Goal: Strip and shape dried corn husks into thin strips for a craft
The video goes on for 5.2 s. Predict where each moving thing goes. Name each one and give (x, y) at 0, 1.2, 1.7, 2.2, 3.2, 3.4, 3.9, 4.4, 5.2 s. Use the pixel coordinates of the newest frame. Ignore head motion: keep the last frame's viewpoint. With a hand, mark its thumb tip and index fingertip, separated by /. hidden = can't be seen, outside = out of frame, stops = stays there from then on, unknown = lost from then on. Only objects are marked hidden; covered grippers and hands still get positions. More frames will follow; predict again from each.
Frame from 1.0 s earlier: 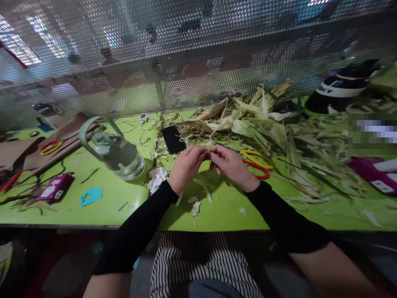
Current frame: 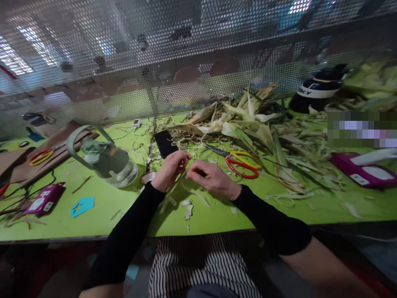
bunch of pale green corn husk strips: (185, 172) (182, 168) (180, 154) (174, 149) (197, 150) (196, 149) (197, 149) (193, 150) (196, 144)
left hand: (188, 154)/(185, 160) (184, 146)/(182, 150) (177, 144)/(177, 143) (176, 142)/(172, 143) (199, 156)/(198, 162) (200, 156)/(199, 159) (201, 156)/(197, 162) (194, 151)/(194, 159) (199, 154)/(198, 164)

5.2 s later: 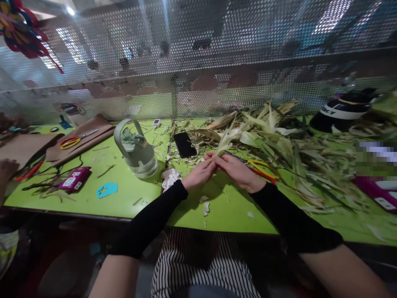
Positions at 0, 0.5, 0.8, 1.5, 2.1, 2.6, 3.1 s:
bunch of pale green corn husk strips: (220, 149) (226, 158) (218, 161) (199, 166) (206, 168) (200, 175) (201, 175)
left hand: (222, 159)/(219, 168) (228, 167)/(224, 175) (225, 156)/(222, 169) (191, 140)/(196, 147) (207, 146)/(207, 155) (198, 138)/(195, 153) (211, 145)/(203, 161)
right hand: (210, 156)/(209, 161) (230, 138)/(227, 148) (216, 144)/(214, 157) (197, 174)/(204, 186) (203, 173)/(202, 182) (197, 185)/(202, 194) (262, 174)/(258, 172)

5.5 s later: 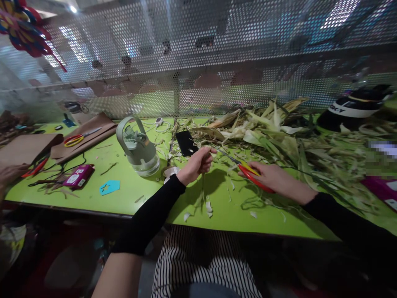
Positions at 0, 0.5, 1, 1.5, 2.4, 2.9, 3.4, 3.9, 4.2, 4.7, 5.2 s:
bunch of pale green corn husk strips: (204, 166) (211, 162) (218, 155) (221, 154) (224, 153) (218, 151) (221, 152) (221, 151) (220, 154) (222, 151) (220, 158)
scissors with red and yellow handles: (246, 169) (263, 163) stops
left hand: (210, 148)/(214, 153) (211, 145)/(214, 146) (222, 159)/(222, 164) (221, 157)/(219, 162) (222, 161)/(215, 158) (223, 159)/(217, 160) (222, 157)/(216, 160) (223, 157)/(215, 161) (221, 156)/(212, 159) (224, 157)/(216, 160) (220, 155)/(216, 158)
right hand: (241, 169)/(250, 173) (207, 170)/(211, 175) (220, 153)/(221, 156) (219, 155)/(223, 155) (219, 154)/(225, 155) (219, 155)/(223, 150) (219, 154)/(220, 157) (217, 156)/(220, 158) (219, 155)/(221, 157) (219, 156)/(219, 157) (221, 151)/(221, 153)

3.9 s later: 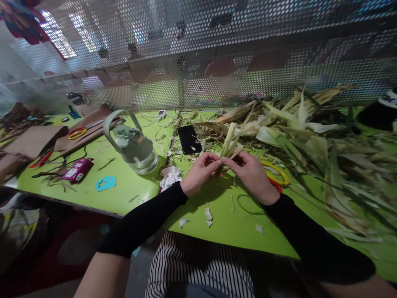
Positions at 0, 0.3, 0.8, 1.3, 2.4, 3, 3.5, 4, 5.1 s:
bunch of pale green corn husk strips: (226, 151) (224, 154) (226, 151) (224, 159) (228, 156) (228, 162) (223, 159) (225, 154) (233, 158)
left hand: (227, 158)/(218, 161) (225, 157)/(215, 160) (229, 158)/(220, 161) (224, 156)/(219, 158) (230, 159)/(220, 161) (230, 165)/(221, 161) (229, 164)/(223, 159) (222, 156)/(218, 154) (232, 170)/(230, 170)
right hand: (220, 157)/(224, 158) (222, 156)/(225, 158) (222, 157)/(223, 157) (226, 151)/(226, 152) (221, 156)/(224, 157) (225, 151)/(229, 155) (228, 148)/(229, 153) (234, 149)/(229, 154) (232, 150)/(226, 153)

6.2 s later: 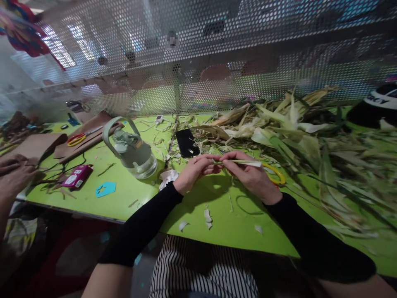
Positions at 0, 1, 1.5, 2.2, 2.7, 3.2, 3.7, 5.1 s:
bunch of pale green corn husk strips: (226, 162) (222, 155) (219, 158) (223, 161) (226, 166) (227, 167) (226, 165) (214, 163)
left hand: (218, 159)/(220, 159) (221, 163)/(217, 156) (216, 158)/(213, 154) (219, 163)/(218, 157) (222, 166)/(221, 158) (223, 168)/(225, 153) (222, 167)/(224, 153) (210, 161)/(211, 158)
right hand: (221, 161)/(220, 163) (218, 158)/(220, 160) (215, 162)/(216, 163) (218, 157)/(220, 165) (219, 157)/(219, 159) (220, 157)/(222, 160) (223, 155)/(231, 158) (215, 166)/(216, 168)

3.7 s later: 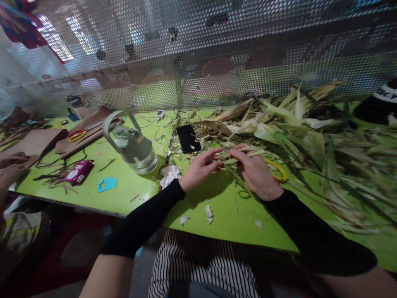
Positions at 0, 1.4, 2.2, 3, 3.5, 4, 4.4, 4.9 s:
bunch of pale green corn husk strips: (228, 161) (216, 159) (222, 160) (219, 156) (217, 168) (222, 170) (231, 167) (216, 156)
left hand: (224, 163)/(226, 149) (212, 157)/(213, 154) (215, 165)/(222, 162) (217, 152)/(213, 155) unknown
right hand: (226, 151)/(233, 154) (217, 161)/(218, 164) (223, 153)/(225, 155) (220, 155)/(221, 155) (216, 161)/(217, 159) (217, 156)/(226, 158) (220, 152)/(225, 158) (217, 159)/(222, 159)

